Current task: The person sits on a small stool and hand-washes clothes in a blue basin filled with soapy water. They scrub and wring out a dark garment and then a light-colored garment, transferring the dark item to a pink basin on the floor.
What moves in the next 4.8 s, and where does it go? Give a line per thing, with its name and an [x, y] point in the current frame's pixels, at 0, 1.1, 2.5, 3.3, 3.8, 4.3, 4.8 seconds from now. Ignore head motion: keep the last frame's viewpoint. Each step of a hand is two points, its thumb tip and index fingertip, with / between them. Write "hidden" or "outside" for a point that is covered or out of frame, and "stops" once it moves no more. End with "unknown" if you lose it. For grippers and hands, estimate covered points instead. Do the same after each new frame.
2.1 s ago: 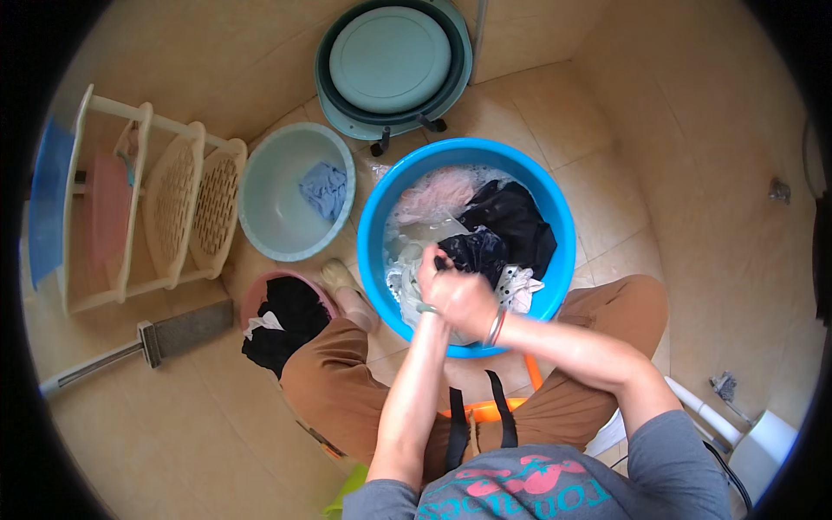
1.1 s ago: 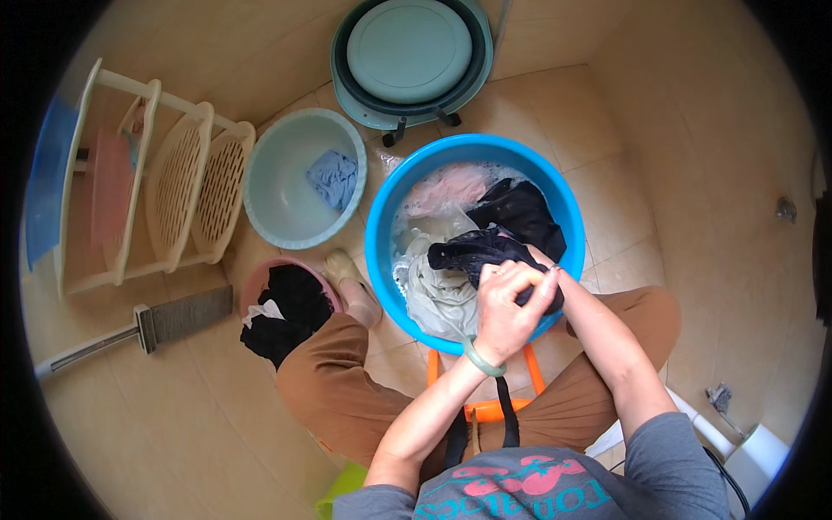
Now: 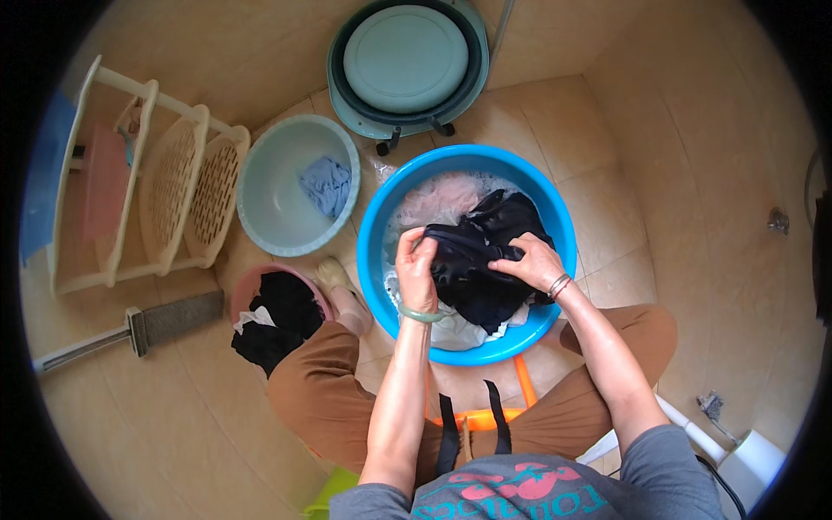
dark navy garment with blue trim: [476, 269] [483, 293] [458, 267] [480, 249] [462, 274] [468, 267] [460, 247]
left hand: [431, 239]/[426, 229] [464, 263]/[475, 266] [412, 249]/[430, 239] [466, 279]/[439, 242] [433, 246]/[448, 238] [452, 244]/[453, 241] [404, 246]/[414, 236]
right hand: [494, 268]/[511, 251] [472, 249]/[478, 258] [494, 238]/[487, 223] [532, 196]/[530, 186] [489, 265]/[475, 248] [477, 265]/[468, 213] [486, 245]/[489, 208]

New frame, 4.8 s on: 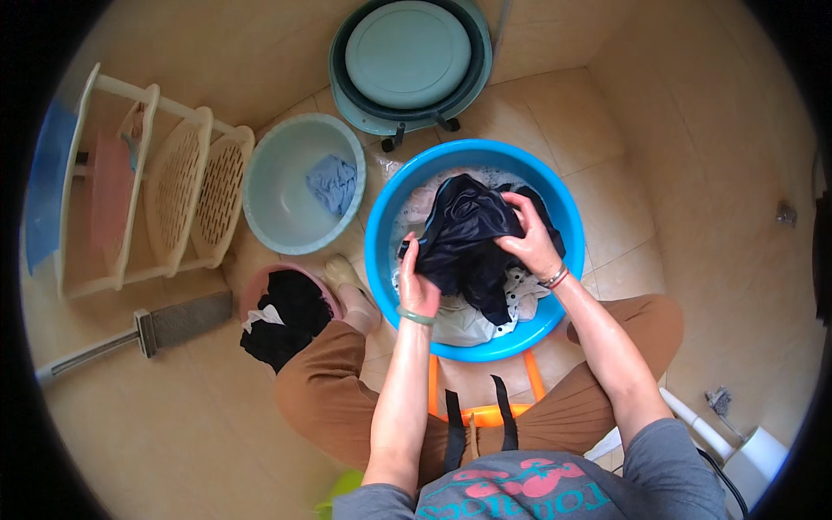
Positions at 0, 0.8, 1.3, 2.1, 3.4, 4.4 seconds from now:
dark navy garment with blue trim: [468, 242] [486, 282] [468, 252] [480, 286] [470, 264] [467, 247]
left hand: [412, 242]/[422, 232] [458, 279]/[471, 247] [394, 241]/[382, 221] [459, 257]/[472, 265] [428, 257]/[429, 239] [419, 258]/[413, 214]
right hand: [494, 239]/[496, 203] [499, 282]/[470, 259] [523, 244]/[520, 218] [469, 254]/[475, 258] [498, 267]/[501, 243] [516, 233]/[501, 212]

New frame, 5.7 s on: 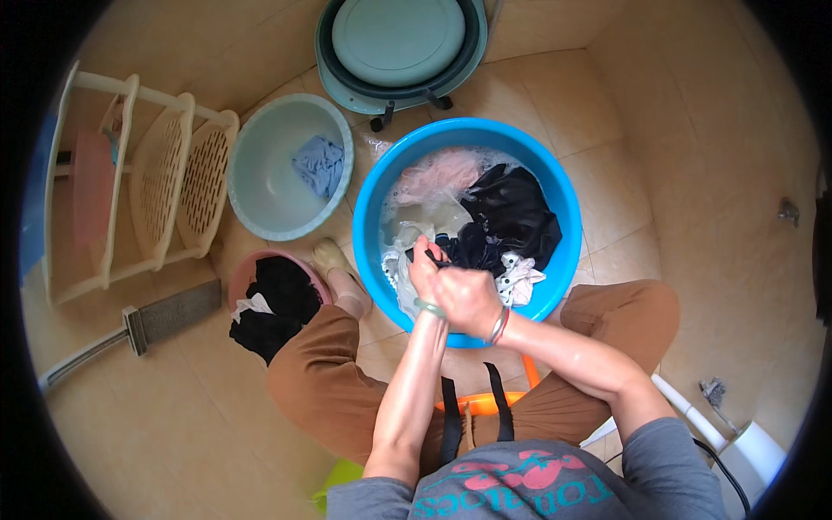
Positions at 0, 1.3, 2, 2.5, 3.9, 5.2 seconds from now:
dark navy garment with blue trim: [465, 253] [471, 243] [434, 219] hidden [444, 218] [458, 200]
left hand: [426, 235]/[436, 252] [477, 252]/[455, 246] [446, 243]/[431, 214] [440, 225]/[421, 219] [441, 233]/[432, 220] [449, 203]/[441, 203]
right hand: [435, 286]/[442, 289] [480, 264]/[488, 229] [452, 250]/[445, 221] [448, 229]/[456, 226] [445, 235]/[442, 212] [467, 203]/[480, 190]

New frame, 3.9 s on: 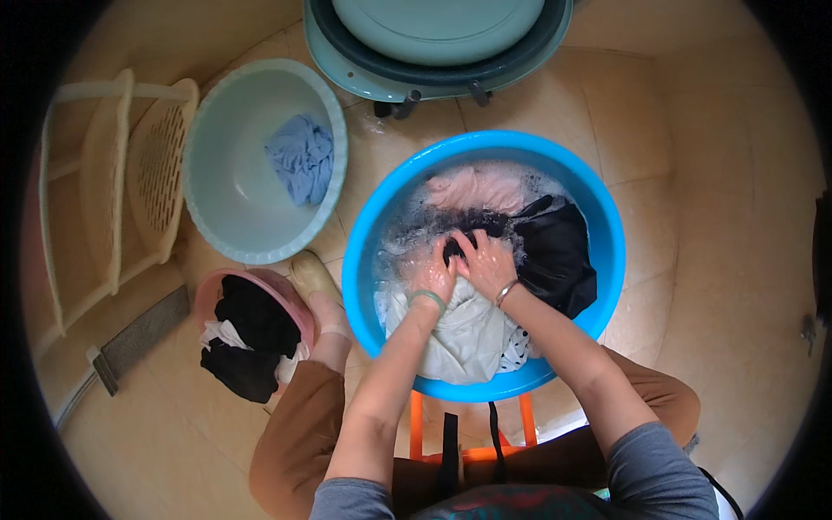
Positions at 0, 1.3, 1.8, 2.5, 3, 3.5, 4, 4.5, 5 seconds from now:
dark navy garment with blue trim: [460, 240] [526, 326] [465, 231] [494, 248] [530, 308] [500, 347] [491, 298] [523, 342] [544, 367]
left hand: [454, 259]/[444, 240] [513, 331]/[496, 316] [461, 250]/[452, 224] [486, 265]/[485, 247] [472, 315]/[521, 296] [478, 284]/[491, 288] [492, 311]/[514, 308] [504, 349]/[526, 339] [533, 408]/[564, 418]
right hand: [459, 263]/[459, 235] [540, 340]/[562, 318] [468, 257]/[462, 223] [494, 265]/[501, 249] [555, 376]/[571, 359] [543, 460]/[544, 453] [509, 254]/[512, 232] [541, 358]/[498, 318] [547, 343]/[503, 339]

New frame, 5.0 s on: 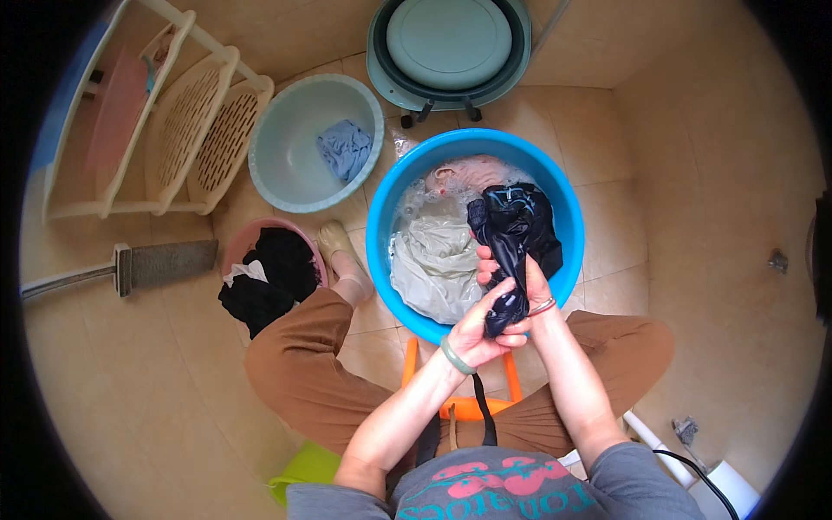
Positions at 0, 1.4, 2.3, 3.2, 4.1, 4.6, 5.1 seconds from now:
dark navy garment with blue trim: [507, 253] [511, 244] [520, 277] [511, 275] [531, 311] [522, 326] [504, 314]
left hand: [502, 279]/[529, 293] [479, 224]/[510, 224] [513, 243]/[530, 269] [528, 247]/[530, 259] [543, 301]/[555, 294] [560, 325]/[554, 288] [533, 297]/[512, 270]
right hand: [509, 243]/[478, 243] [502, 283]/[513, 261] [529, 227]/[529, 221] [550, 225]/[515, 194] [557, 254]/[531, 211] [525, 290]/[502, 270] [492, 247]/[484, 251]

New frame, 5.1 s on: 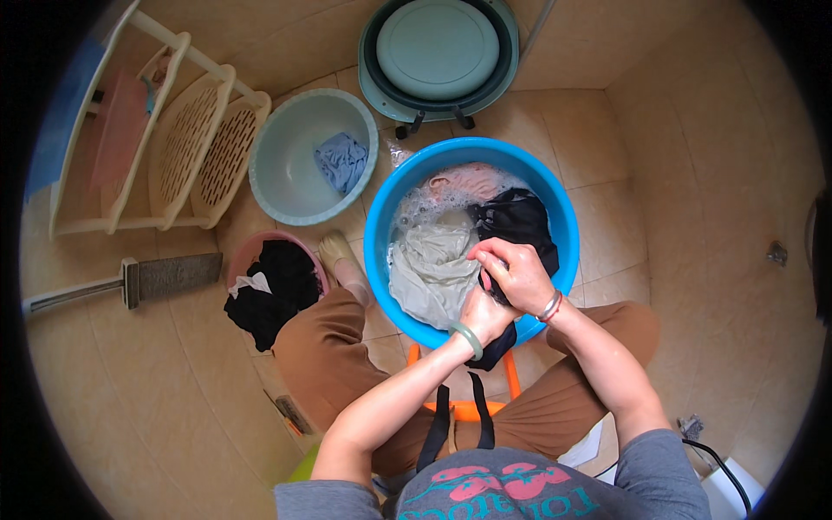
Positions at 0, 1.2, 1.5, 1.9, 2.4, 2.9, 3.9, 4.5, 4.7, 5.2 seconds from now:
dark navy garment with blue trim: [497, 318] [446, 253] [383, 222] [252, 243] [247, 309] [296, 269] [290, 267] [278, 264] stops
left hand: [526, 301]/[505, 275] [426, 220]/[456, 225] [363, 192]/[389, 184] [203, 222]/[234, 203] [235, 306]/[228, 287] [319, 286]/[284, 272] [338, 322]/[321, 292] [324, 304]/[308, 278] [318, 293]/[307, 273] [364, 204]/[369, 195]
right hand: [481, 254]/[474, 258] [459, 278]/[439, 252] [427, 270]/[417, 189] [260, 253]/[248, 229] [257, 324]/[281, 304] [316, 289]/[330, 270] [291, 276]/[303, 273] [292, 262]/[301, 253] [292, 252]/[301, 255] [454, 225]/[450, 219]

